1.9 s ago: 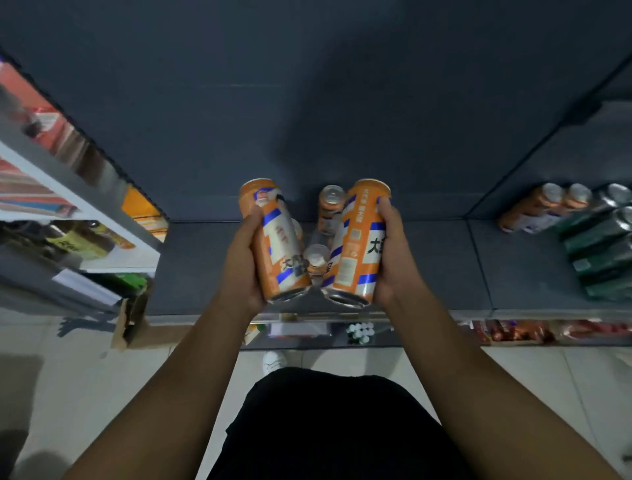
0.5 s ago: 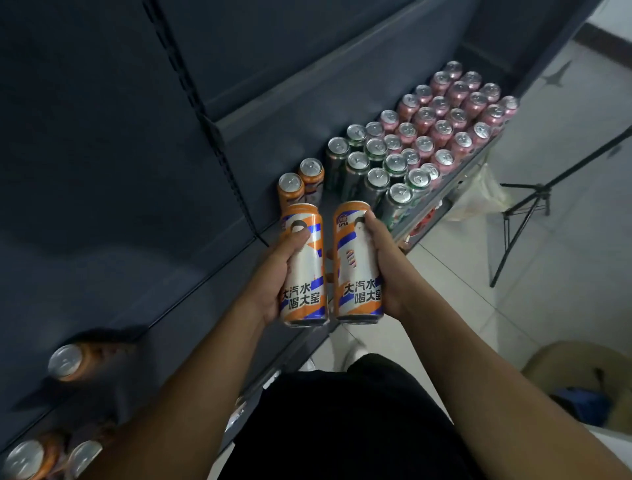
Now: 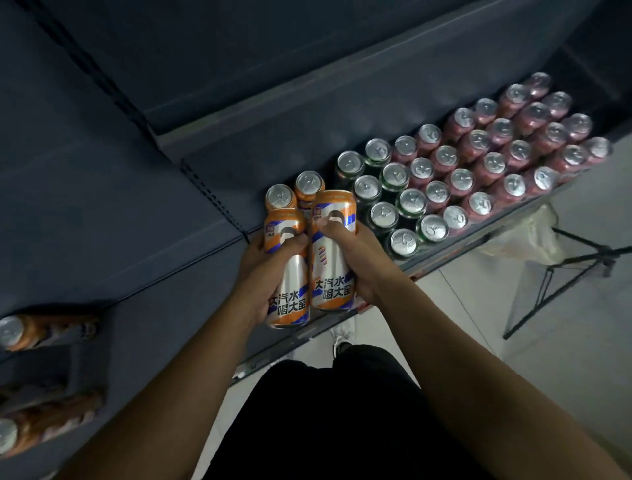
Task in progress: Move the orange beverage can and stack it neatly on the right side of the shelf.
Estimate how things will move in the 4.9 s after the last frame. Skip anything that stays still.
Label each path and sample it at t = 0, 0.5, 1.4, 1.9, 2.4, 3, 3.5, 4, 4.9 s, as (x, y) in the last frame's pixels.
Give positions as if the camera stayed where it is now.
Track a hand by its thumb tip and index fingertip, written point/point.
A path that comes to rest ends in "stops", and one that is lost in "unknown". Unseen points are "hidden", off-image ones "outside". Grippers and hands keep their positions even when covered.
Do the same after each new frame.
orange beverage can: (286, 267) (291, 247) (297, 236) stops
orange beverage can: (333, 249) (331, 219) (326, 216) stops
orange beverage can: (46, 421) (46, 421) (46, 421) (46, 421) (46, 421) (46, 421) (46, 421) (51, 416) (94, 391)
left hand: (306, 241)/(298, 236) (316, 247)/(287, 226) (316, 238)/(290, 231) (321, 230)/(289, 220) (276, 245)/(253, 221) (130, 341)/(94, 321) outside outside outside
right hand: (316, 225)/(317, 226) (318, 232)/(332, 200) (321, 231)/(325, 200) (318, 229)/(323, 192) (291, 233)/(287, 190) (145, 322)/(141, 278) (14, 442)/(22, 385) (8, 479)/(13, 428) (27, 430)/(58, 394)

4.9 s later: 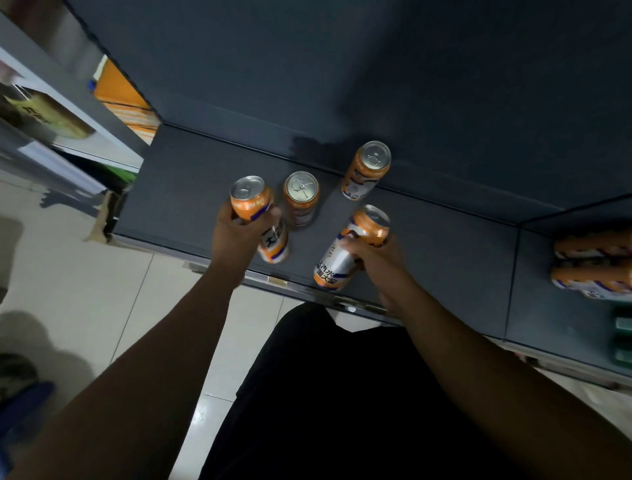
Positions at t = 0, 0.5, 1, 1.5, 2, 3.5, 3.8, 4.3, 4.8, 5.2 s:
orange beverage can: (260, 219) (289, 218) (370, 223) (552, 286) outside (602, 307) (599, 307) stops
orange beverage can: (352, 247) (392, 246) (456, 256) (588, 303) outside outside outside outside outside outside
left hand: (279, 216)/(260, 199) (277, 175)/(293, 190) (364, 173)/(391, 200) (614, 269)/(592, 284) outside outside outside (630, 338)/(631, 300) (618, 302)/(621, 275) (594, 291)/(582, 255)
right hand: (339, 243)/(354, 232) (405, 210)/(374, 230) (498, 225)/(448, 237) outside/(608, 287) outside outside outside outside outside outside

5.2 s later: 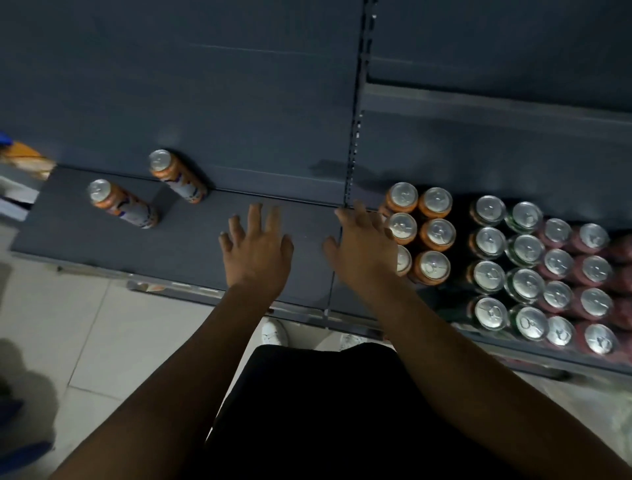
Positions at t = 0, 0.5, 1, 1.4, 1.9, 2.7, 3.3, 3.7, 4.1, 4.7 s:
orange beverage can: (122, 204) (122, 204) (122, 204) (134, 205) (140, 210) (125, 172) (257, 263) (353, 341) (392, 317) (377, 295)
orange beverage can: (178, 176) (178, 176) (178, 176) (184, 170) (190, 182) (206, 181) (348, 307) (436, 407) (474, 369) (463, 307)
left hand: (286, 237)/(273, 209) (188, 227)/(170, 200) (112, 218)/(80, 183) (125, 214)/(108, 194) (134, 218)/(130, 209) (83, 148)/(104, 145) (247, 288)/(254, 263) (386, 406)/(387, 354) (434, 342)/(432, 317) (404, 299)/(405, 274)
right hand: (329, 237)/(341, 207) (223, 214)/(234, 189) (137, 198)/(160, 173) (144, 182)/(176, 163) (148, 179)/(175, 178) (175, 130)/(185, 152) (314, 304)/(339, 298) (436, 430)/(454, 414) (485, 355)/(498, 360) (466, 276)/(485, 272)

